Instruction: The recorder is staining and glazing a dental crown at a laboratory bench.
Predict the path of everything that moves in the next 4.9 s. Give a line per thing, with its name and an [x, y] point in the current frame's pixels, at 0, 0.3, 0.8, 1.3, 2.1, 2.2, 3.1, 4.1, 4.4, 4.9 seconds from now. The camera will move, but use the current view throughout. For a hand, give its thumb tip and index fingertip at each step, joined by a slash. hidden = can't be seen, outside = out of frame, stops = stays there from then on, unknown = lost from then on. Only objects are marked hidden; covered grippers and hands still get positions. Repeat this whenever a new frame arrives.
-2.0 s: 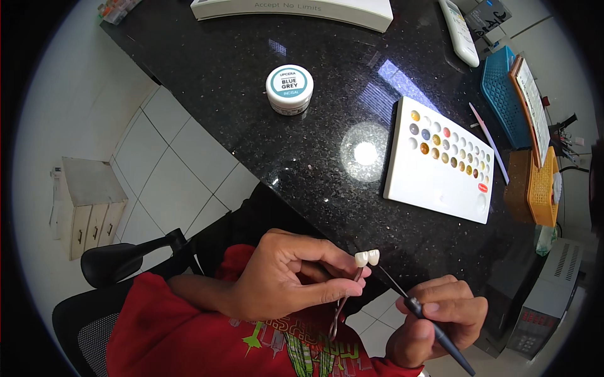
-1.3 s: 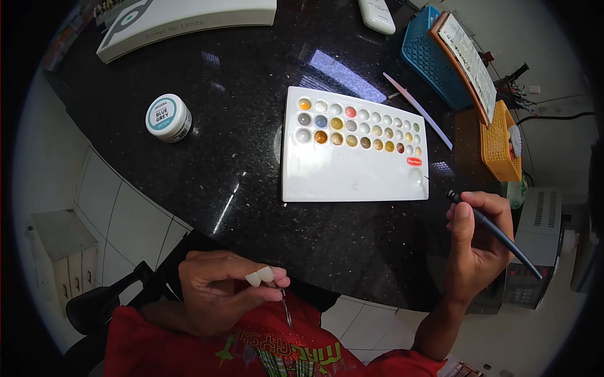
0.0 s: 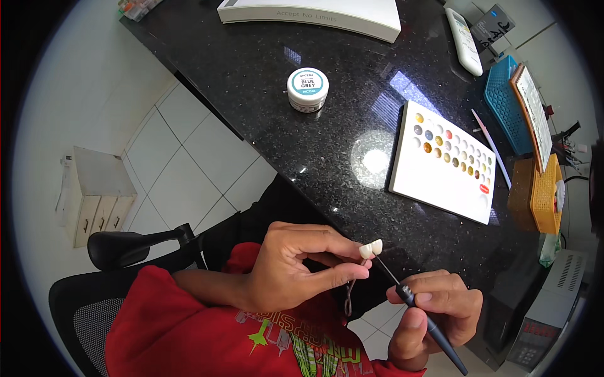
dark-handled fine brush: [422, 315] [421, 315] [424, 311] [426, 315] [424, 316] [422, 317] [532, 257] [461, 334] [424, 321] [424, 320]
white dental crown: [371, 249] [372, 250] [373, 252] [374, 257] [373, 258] [368, 258] [344, 259] [382, 263] [375, 258] [373, 257]
right hand: [411, 310]/[433, 297] [405, 311]/[430, 297] [412, 307]/[432, 295] [421, 317]/[437, 300] [411, 317]/[432, 301] [409, 317]/[431, 299] [520, 239]/[526, 235] [458, 341]/[472, 325] [402, 321]/[429, 305] [402, 321]/[427, 304]

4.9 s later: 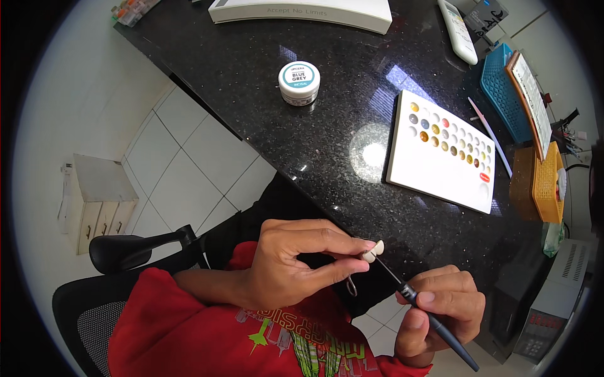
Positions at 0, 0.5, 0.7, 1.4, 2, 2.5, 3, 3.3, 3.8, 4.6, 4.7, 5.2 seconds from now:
white dental crown: [374, 251] [373, 251] [372, 251] [372, 252] [371, 251] [372, 250] [372, 250] [374, 248] [374, 246] [370, 240] stops

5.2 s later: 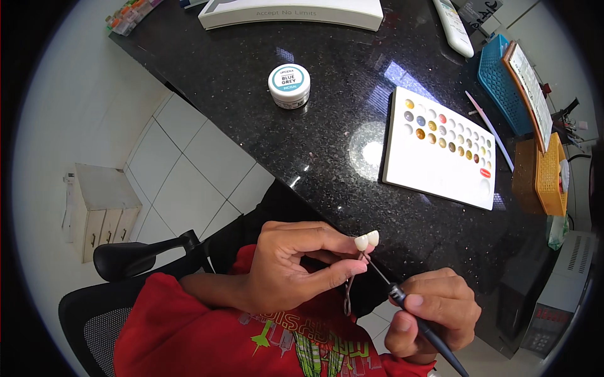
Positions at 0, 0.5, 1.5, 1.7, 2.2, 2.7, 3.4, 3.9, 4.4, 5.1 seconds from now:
dark-handled fine brush: [418, 319] [428, 315] [437, 305] [439, 305] [437, 305] [432, 309] [427, 315] [542, 246] [526, 238] [479, 310]
metal locking forceps: [350, 282] [346, 280] [342, 289] [343, 289] [342, 290] [342, 288] [346, 288] [352, 278] [350, 300] [360, 304]
white dental crown: [367, 240] [362, 241] [371, 263] [372, 262] [372, 261] [372, 257] [369, 251] [347, 245] [366, 254] [380, 245]
left hand: [353, 265]/[362, 244] [352, 264]/[359, 244] [359, 267]/[365, 252] [359, 266]/[366, 251] [359, 266]/[366, 250] [358, 267]/[365, 250] [353, 265]/[358, 251] [345, 268]/[354, 256] [352, 282]/[362, 288] [356, 276]/[378, 284]
right hand: [391, 314]/[418, 298] [420, 327]/[443, 298] [419, 314]/[445, 290] [422, 316]/[446, 293] [415, 312]/[443, 289] [406, 317]/[438, 293] [399, 326]/[430, 299] [526, 229]/[531, 222] [508, 218]/[511, 213] [472, 313]/[486, 292]

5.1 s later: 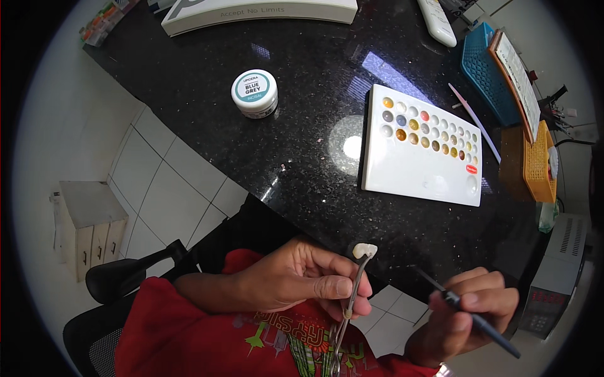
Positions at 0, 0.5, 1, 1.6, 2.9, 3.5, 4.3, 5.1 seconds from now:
dark-handled fine brush: [469, 313] [429, 304] [431, 309] [432, 312] [520, 229] [517, 228] [442, 307] [448, 311]
metal locking forceps: [348, 310] [346, 312] [347, 312] [347, 311] [307, 313] [311, 311] [318, 308] [318, 307]
white dental crown: [364, 250] [368, 252] [368, 253] [368, 254] [353, 268] [360, 267] [379, 258] [380, 260]
right hand: [462, 319]/[476, 294] [407, 301]/[430, 286] [406, 302]/[429, 287] [405, 308]/[429, 292] [499, 217]/[504, 209] [499, 215]/[503, 210] [417, 307]/[438, 290] [428, 323]/[447, 298]

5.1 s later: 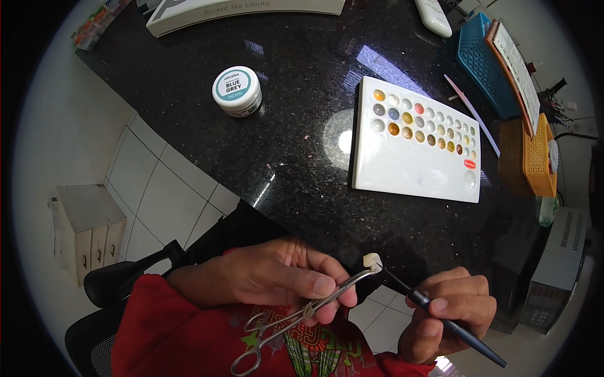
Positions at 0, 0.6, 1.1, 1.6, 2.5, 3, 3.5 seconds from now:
dark-handled fine brush: [444, 317] [443, 314] [446, 311] [441, 318] [452, 332] [525, 234] [519, 234]
metal locking forceps: [310, 310] [310, 310] [311, 310] [328, 315] [315, 302] [338, 312] [340, 320]
white dental crown: [373, 262] [373, 262] [373, 262] [371, 263] [331, 246] [337, 264] [333, 268]
left hand: [333, 282]/[347, 298] [333, 282]/[347, 298] [332, 281]/[348, 299] [340, 299]/[359, 292] [317, 277]/[322, 270] [327, 292]/[345, 295] [329, 298]/[346, 304]
right hand: [422, 329]/[443, 302] [419, 324]/[439, 298] [420, 324]/[438, 298] [425, 331]/[442, 303] [419, 311]/[428, 303] [504, 214]/[510, 205] [498, 217]/[501, 209]

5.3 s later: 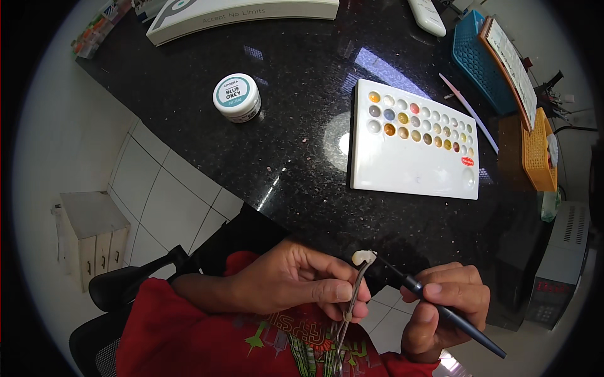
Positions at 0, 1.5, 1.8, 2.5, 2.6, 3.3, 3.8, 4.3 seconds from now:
dark-handled fine brush: [441, 306] [517, 231] [516, 230] [443, 303] [443, 300] [453, 298] [448, 302] [460, 296]
metal locking forceps: [347, 315] [337, 313] [336, 312] [342, 315] [343, 314] [342, 314] [339, 314] [329, 310]
white dental crown: [363, 257] [346, 266] [347, 265] [361, 256] [362, 255] [367, 258] [365, 259] [373, 260]
left hand: [345, 290]/[365, 292] [329, 296]/[350, 299] [330, 296]/[351, 300] [341, 293]/[355, 298] [343, 291]/[355, 296] [343, 291]/[361, 294] [340, 292]/[358, 293] [338, 285]/[356, 295]
right hand: [419, 309]/[437, 289] [497, 214]/[501, 206] [499, 213]/[502, 205] [432, 313]/[444, 290] [424, 306]/[438, 286] [436, 304]/[443, 281] [431, 310]/[442, 284] [456, 301]/[458, 282]

